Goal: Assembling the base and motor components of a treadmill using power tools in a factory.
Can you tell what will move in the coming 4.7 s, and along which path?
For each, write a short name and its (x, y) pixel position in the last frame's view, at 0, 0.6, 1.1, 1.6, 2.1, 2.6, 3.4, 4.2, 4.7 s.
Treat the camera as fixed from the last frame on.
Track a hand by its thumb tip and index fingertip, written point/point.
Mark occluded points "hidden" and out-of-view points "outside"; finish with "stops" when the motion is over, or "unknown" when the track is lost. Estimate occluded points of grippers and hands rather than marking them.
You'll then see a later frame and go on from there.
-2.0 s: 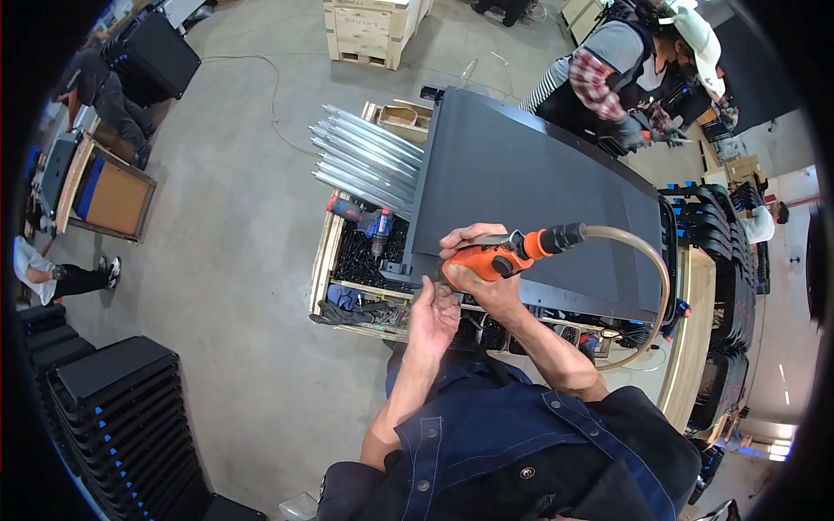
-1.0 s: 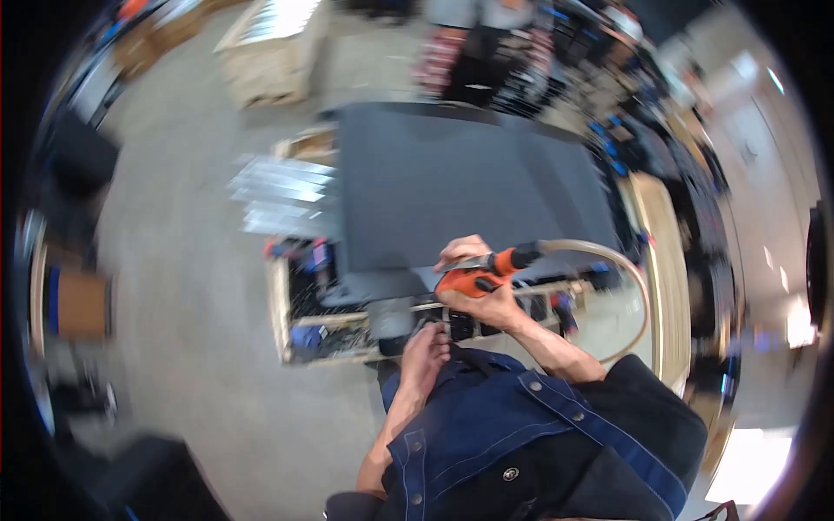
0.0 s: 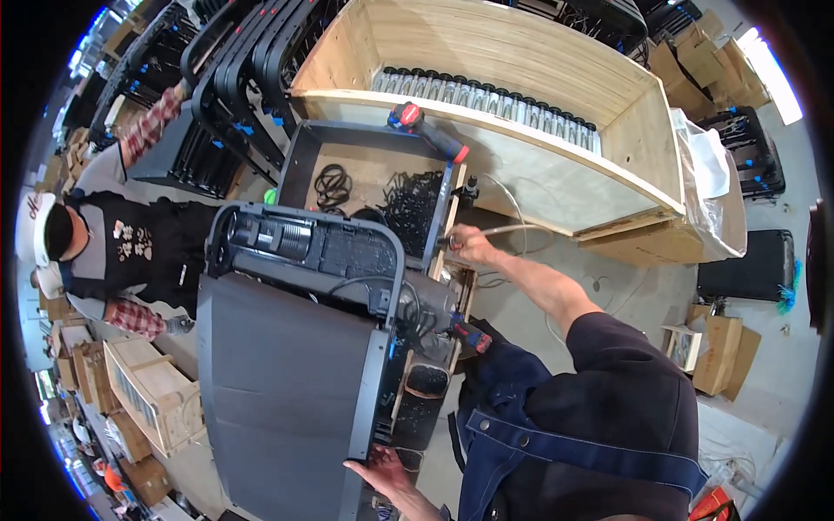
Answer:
orange pneumatic screwdriver: (450, 242) (471, 240) hidden hidden hidden hidden hidden hidden hidden
metal roller with black pulley: hidden hidden hidden (580, 205) (567, 134) (484, 259) (441, 335) (447, 323) (438, 281)
black rubber drive belt: hidden hidden hidden hidden hidden hidden hidden (320, 185) (412, 266)
left hand: (342, 464)/(369, 450) (374, 425)/(398, 419) (566, 150)/(559, 141) (568, 150)/(563, 148) (567, 143)/(560, 148) (468, 273)/(453, 242) (440, 329)/(442, 325) (448, 320)/(453, 313) (441, 278)/(409, 280)
right hand: (451, 251)/(447, 237) (517, 258)/(503, 248) (582, 178)/(585, 177) (569, 188)/(577, 195) (571, 145)/(572, 147) (527, 251)/(506, 249) (333, 227)/(333, 220) (322, 181)/(323, 176) (430, 247)/(416, 257)

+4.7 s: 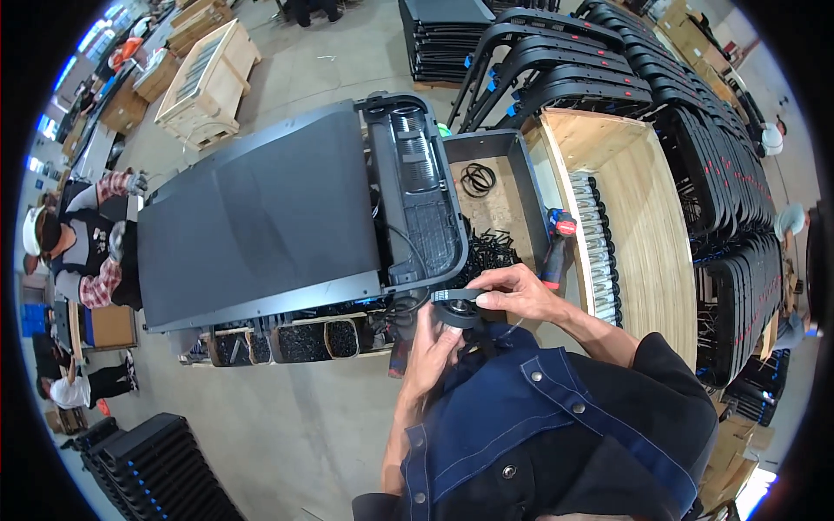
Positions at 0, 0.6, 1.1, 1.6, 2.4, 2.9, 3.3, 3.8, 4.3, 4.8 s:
metal roller with black pulley: (452, 320) (415, 310) (331, 115) (319, 107) hidden hidden hidden hidden hidden hidden
black rubber drive belt: (459, 296) (420, 301) (418, 91) (374, 75) (313, 114) (326, 108) (369, 109) (374, 102) hidden hidden
left hand: (457, 323)/(441, 295) (422, 313)/(403, 286) (370, 118)/(364, 114) (321, 129)/(313, 126) (365, 304)/(359, 307) (369, 306)/(366, 310) (399, 291)/(392, 294) (402, 281)/(390, 283) (401, 288)/(389, 297) (391, 287)/(385, 287)
right hand: (481, 304)/(467, 295) (440, 322)/(451, 303) (405, 83)/(420, 91) (359, 66)/(375, 85) (315, 107)/(336, 116) (328, 99)/(345, 111) (375, 101)/(390, 113) (380, 94)/(389, 105) (477, 263)/(485, 264) (492, 258)/(490, 259)

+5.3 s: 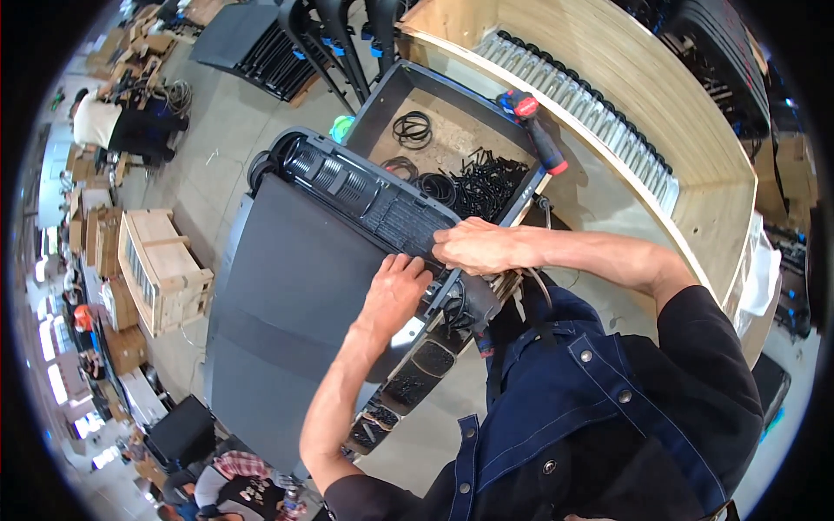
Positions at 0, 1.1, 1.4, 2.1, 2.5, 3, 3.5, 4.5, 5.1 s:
blue and red cordless drill with long bit: (529, 117) (529, 117) (528, 110) (551, 211) (538, 192) (521, 183) (512, 175) (526, 118) (525, 126)
left hand: (414, 290)/(422, 277) (424, 301)/(418, 295) (429, 296)/(425, 291) (426, 300)/(420, 295) (423, 300)/(419, 295) (418, 311)/(426, 283) (367, 299)/(342, 285) (379, 321)/(353, 313) (348, 428)/(311, 421)
right hand: (456, 266)/(458, 257) (513, 167)/(519, 143) (532, 136)/(541, 118) (559, 244)/(547, 230) (547, 224)/(536, 210) (537, 216)/(524, 210) (530, 205)/(515, 199) (539, 156)/(543, 128) (390, 394)/(387, 371)

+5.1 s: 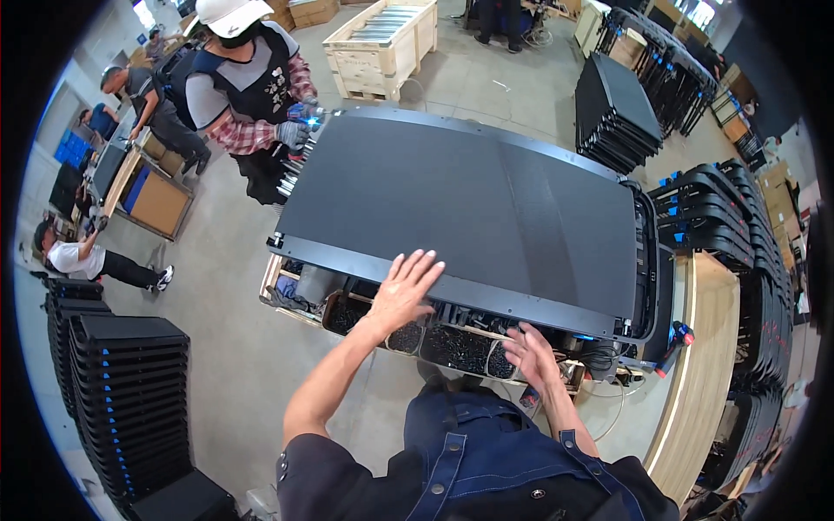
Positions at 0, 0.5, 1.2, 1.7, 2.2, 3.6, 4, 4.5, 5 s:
treadmill base: (476, 215) (476, 215) (476, 215) (468, 239) (465, 227) (549, 224) (523, 265) (516, 247) (516, 247)
left hand: (431, 308)/(442, 265) (418, 284)/(436, 262) (413, 285)/(434, 263) (416, 291)/(434, 270) (413, 292)/(429, 273) (521, 69)/(495, 59) (497, 139)/(482, 143) (440, 197)/(440, 176) (409, 279)/(406, 265)
right hand: (524, 339)/(518, 326) (527, 306)/(519, 309) (520, 340)/(520, 333) (508, 333)/(506, 325) (549, 342)/(539, 337) (498, 323)/(484, 316) (484, 347)/(472, 351) (525, 342)/(532, 339) (523, 401)/(541, 395)

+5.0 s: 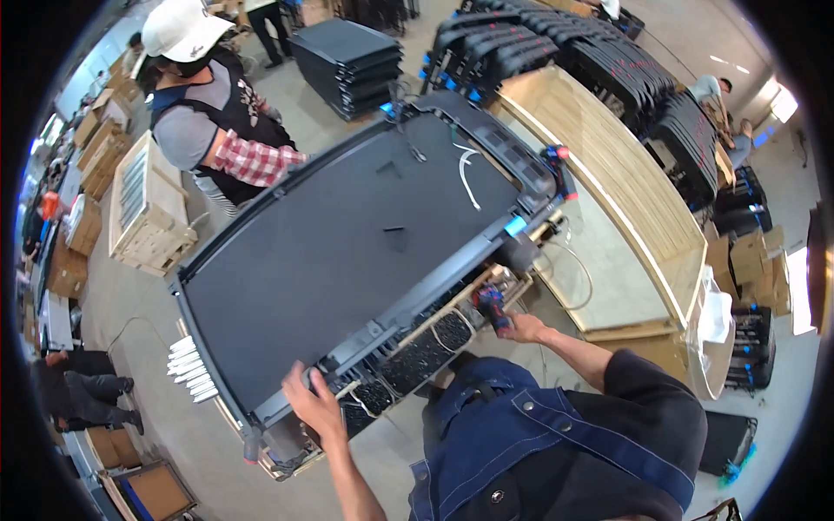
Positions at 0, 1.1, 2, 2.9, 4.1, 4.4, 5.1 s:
blue and red cordless drill with short bit: (491, 305) (526, 303) (525, 281) (548, 228) (539, 219) (531, 218) (515, 216)
black L-shaped bracket: (396, 234) (396, 234) (396, 234) (406, 238) (478, 238) hidden hidden
left hand: (320, 376)/(307, 369) (451, 342)/(447, 340) (463, 326)/(468, 323) (394, 242)/(387, 240) (466, 238)/(466, 232) stops
right hand: (500, 337)/(507, 315) (545, 321)/(535, 314) (541, 300)/(530, 289) (549, 256)/(532, 237) (552, 239)/(541, 227) (548, 234)/(540, 225) (536, 226)/(530, 216)

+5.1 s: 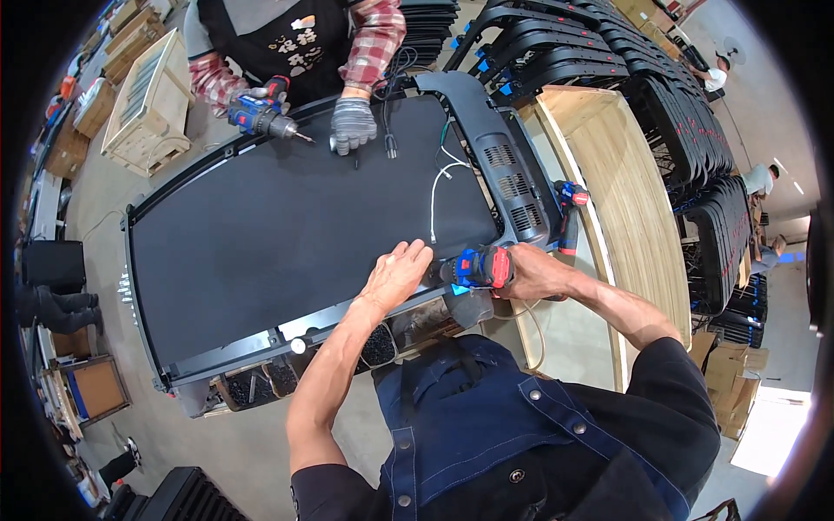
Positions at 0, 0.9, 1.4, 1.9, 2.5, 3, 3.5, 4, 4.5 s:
blue and red cordless drill with short bit: (481, 268) (458, 269) (500, 314) (493, 338) (474, 332) (486, 330) (515, 310) (490, 278) (477, 277)
left hand: (420, 268)/(420, 262) (419, 268)/(425, 261) (399, 344)/(393, 340) (382, 347)/(377, 345) (395, 348)/(396, 338) (400, 338)/(411, 336) (427, 311)/(435, 312) (451, 295)/(466, 298) (448, 297)/(465, 300)
right hand: (500, 293)/(499, 275) (504, 270)/(480, 256) (516, 327)/(497, 307) (509, 357)/(500, 337) (482, 363)/(470, 335) (489, 360)/(480, 332) (510, 347)/(504, 321) (506, 306)/(502, 284) (501, 291)/(491, 271)

